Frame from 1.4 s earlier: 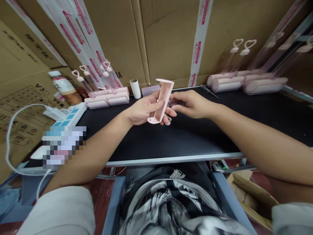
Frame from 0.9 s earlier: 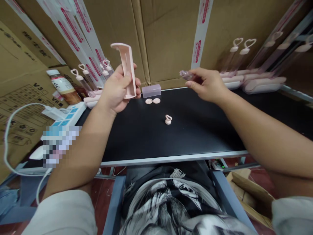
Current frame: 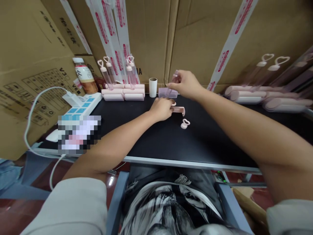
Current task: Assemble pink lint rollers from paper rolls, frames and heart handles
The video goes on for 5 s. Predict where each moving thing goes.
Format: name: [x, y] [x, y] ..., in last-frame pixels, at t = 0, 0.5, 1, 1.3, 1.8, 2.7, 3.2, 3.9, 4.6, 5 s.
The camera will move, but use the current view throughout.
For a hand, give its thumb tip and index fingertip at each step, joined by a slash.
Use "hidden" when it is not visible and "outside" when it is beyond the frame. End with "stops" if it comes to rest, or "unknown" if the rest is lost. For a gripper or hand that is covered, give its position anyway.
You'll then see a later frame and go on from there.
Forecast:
pink roller frame: [176, 109] [177, 110] [173, 102] [173, 95] [169, 97] stops
clear pink handle tube: [173, 83] [153, 90] [156, 88] [156, 88] [156, 88] [156, 88] [156, 88] [154, 90] [154, 91] [153, 83]
pink heart cap: [185, 124] [185, 124] [185, 124] [185, 124] [185, 124] [185, 124] [185, 124] [173, 100] stops
left hand: [172, 108]/[174, 105] [170, 111]/[171, 107] [159, 104]/[160, 100] [161, 95]/[161, 93] [165, 103]/[164, 103] [163, 104]/[162, 105] [161, 105]/[162, 103] [154, 90]/[155, 92] [154, 88]/[148, 80] [155, 85]/[153, 85]
right hand: [169, 87]/[171, 84] [151, 94]/[155, 94] [176, 109]/[179, 107] [178, 98]/[177, 96] [175, 103]/[173, 103] [176, 104]/[176, 105] [182, 110]/[182, 111] [173, 101]/[170, 99] [178, 92]/[177, 90] [180, 92]/[179, 87]

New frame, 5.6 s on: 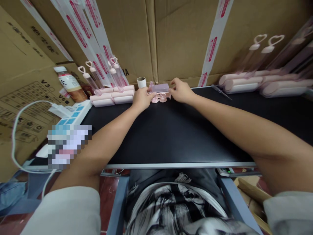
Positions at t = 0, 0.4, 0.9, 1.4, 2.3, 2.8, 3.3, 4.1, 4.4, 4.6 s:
pink roller frame: [289, 84] [289, 84] [289, 84] [281, 84] [162, 96] [136, 78] [142, 84] [178, 92] [175, 99] [172, 103]
translucent purple roller cover: [286, 91] [286, 91] [286, 91] [278, 91] [174, 97] [188, 75] [181, 88] [185, 87] stops
white paper roll: hidden hidden hidden hidden [171, 97] [148, 82] [153, 87] [188, 95] [184, 100] hidden
clear pink handle tube: hidden hidden hidden [310, 64] [141, 95] [111, 88] [117, 89] [160, 95] [159, 100] hidden
pink heart cap: hidden hidden hidden outside [118, 93] [88, 91] [93, 91] [138, 94] [143, 92] hidden
left hand: [154, 94]/[152, 93] [155, 95]/[151, 91] [150, 95]/[148, 92] [158, 110]/[158, 112] [169, 99]/[165, 91] [141, 78]/[146, 75] [145, 80]/[149, 80] [149, 86]/[148, 82] [155, 89]/[152, 84] [182, 105]/[177, 104]
right hand: [170, 91]/[169, 85] [171, 91]/[169, 85] [292, 54]/[298, 53] [274, 79]/[295, 79] [170, 100]/[168, 88] [185, 86]/[187, 65] [182, 91]/[179, 83] [179, 96]/[180, 81] [172, 105]/[176, 92] [163, 120]/[163, 102]

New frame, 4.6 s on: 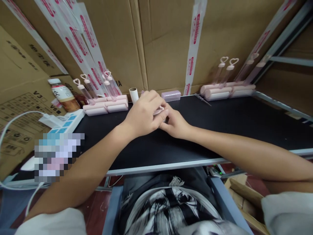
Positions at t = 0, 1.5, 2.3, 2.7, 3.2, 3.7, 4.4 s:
pink roller frame: [159, 110] [152, 123] [141, 126] stops
white paper roll: hidden [174, 100] [170, 117] [169, 118] [171, 112] [170, 112] [163, 106]
pink round end cap: hidden [174, 86] [161, 117] [160, 118] [157, 115] [161, 122] [162, 122]
left hand: [168, 111]/[164, 111] [168, 130]/[168, 131] [160, 119]/[163, 115] [160, 122]/[161, 118] [157, 120]/[154, 116] [160, 122]/[155, 123] [154, 103]/[150, 106]
right hand: [153, 125]/[153, 110] [174, 93]/[169, 99] [166, 125]/[161, 118] [165, 126]/[161, 119] [167, 118]/[166, 113] [167, 117]/[165, 110] [175, 109]/[163, 102]

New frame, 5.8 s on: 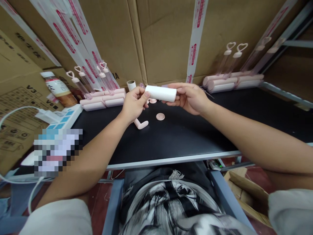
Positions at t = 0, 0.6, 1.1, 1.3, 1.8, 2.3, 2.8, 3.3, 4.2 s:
pink roller frame: [138, 122] [138, 122] [138, 122] [138, 122] [138, 122] [138, 122] [138, 122] [137, 121] [168, 117]
white paper roll: [161, 93] [160, 93] [148, 80] [151, 83] [180, 74] [187, 81] stops
clear pink handle tube: hidden hidden hidden hidden [119, 126] [119, 126] [124, 124] [128, 123] [158, 112]
pink round end cap: [160, 117] [160, 117] [160, 117] [160, 117] [160, 117] [170, 109] [169, 101] stops
pink round end cap: [176, 95] [175, 97] [169, 106] [168, 114] [168, 113] [180, 106] [179, 99] stops
left hand: [154, 90]/[146, 97] [152, 90]/[145, 96] [139, 80]/[133, 89] [142, 82]/[137, 92] [168, 104]/[164, 97] [198, 122]/[184, 109] [194, 110]/[185, 101] [135, 126]/[126, 127] [161, 121]/[157, 111]
right hand: [175, 92]/[166, 88] [173, 95]/[170, 88] [168, 108]/[168, 108] [169, 114]/[170, 117] [179, 88]/[181, 81] [182, 88]/[187, 81] [185, 90]/[187, 84] unknown

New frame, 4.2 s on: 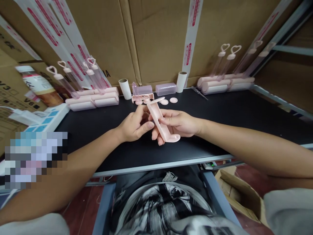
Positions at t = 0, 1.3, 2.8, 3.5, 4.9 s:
pink roller frame: [159, 122] [165, 96] [166, 94] stops
clear pink handle tube: [149, 117] [148, 116] [149, 116] [150, 116] [149, 104]
left hand: [154, 125]/[150, 113] [153, 116]/[148, 121] [153, 118]/[149, 121] [153, 118]/[148, 121] [140, 111]/[139, 109]
right hand: [161, 119]/[152, 121] [167, 95]/[167, 94] [159, 106]/[160, 104] [170, 98]/[164, 96] [153, 102]/[159, 105]

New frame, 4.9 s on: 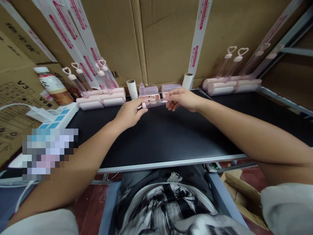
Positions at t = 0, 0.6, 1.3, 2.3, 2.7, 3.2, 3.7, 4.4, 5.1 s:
clear pink handle tube: [156, 103] [161, 116] [194, 82] [183, 87] [182, 86] [182, 85] [181, 88] [181, 88] hidden
pink heart cap: [143, 105] [154, 115] [148, 107] [151, 119] [162, 99] [166, 98] [171, 97] [171, 97] hidden
pink lint roller with heart handle: [223, 84] [223, 84] [223, 84] [223, 84] [223, 84] [223, 84] [223, 84] [222, 84] [168, 100]
translucent purple roller cover: [222, 90] [222, 90] [222, 90] [222, 90] [222, 90] [222, 90] [222, 90] [219, 91] [157, 105]
left hand: [147, 111]/[145, 108] [154, 115]/[151, 116] [150, 109]/[149, 105] [155, 120]/[154, 119] [162, 101]/[163, 95] [170, 99]/[172, 88] [164, 106]/[162, 102] [156, 118]/[156, 119] [165, 113]/[159, 100]
right hand: [161, 102]/[166, 105] [157, 120]/[164, 119] [195, 83]/[195, 81] [177, 90]/[179, 81] [179, 89]/[179, 77] [179, 87]/[179, 74] [189, 69]/[189, 63] [225, 78]/[227, 74] [178, 86]/[177, 96]

